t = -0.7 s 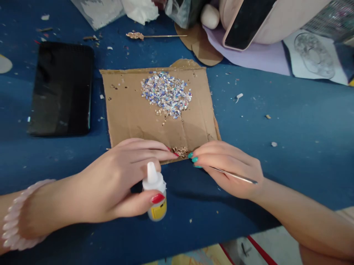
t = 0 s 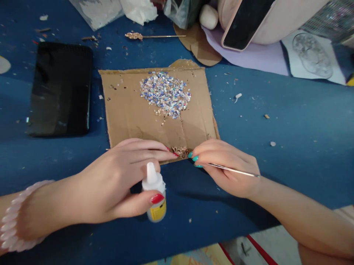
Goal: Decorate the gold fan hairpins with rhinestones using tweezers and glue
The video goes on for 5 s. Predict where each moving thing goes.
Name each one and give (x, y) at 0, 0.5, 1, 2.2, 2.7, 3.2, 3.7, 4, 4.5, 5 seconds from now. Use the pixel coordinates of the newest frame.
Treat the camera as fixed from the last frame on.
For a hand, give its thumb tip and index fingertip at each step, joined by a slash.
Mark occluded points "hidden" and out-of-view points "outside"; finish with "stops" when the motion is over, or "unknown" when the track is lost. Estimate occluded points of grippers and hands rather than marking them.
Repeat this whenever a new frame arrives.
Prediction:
metal tweezers: (228, 169) (227, 169) (225, 166) (177, 139) (182, 133) (220, 148) (223, 156) (220, 162) (219, 159) (213, 152)
left hand: (162, 194)/(166, 179) (162, 192)/(161, 183) (163, 191)/(160, 182) (162, 182)/(177, 166) (163, 187)/(168, 175) (160, 189)/(160, 178) (160, 189)/(153, 183) (161, 192)/(154, 183) (163, 188)/(171, 175) (162, 189)/(169, 179)
right hand: (198, 161)/(194, 166) (200, 162)/(194, 166) (198, 160)/(193, 165) (177, 144)/(175, 148) (179, 145)/(179, 147) (190, 158)/(195, 155) (192, 147)/(190, 147) (190, 148)/(187, 151) (180, 152)/(184, 157) (170, 155)/(196, 158)

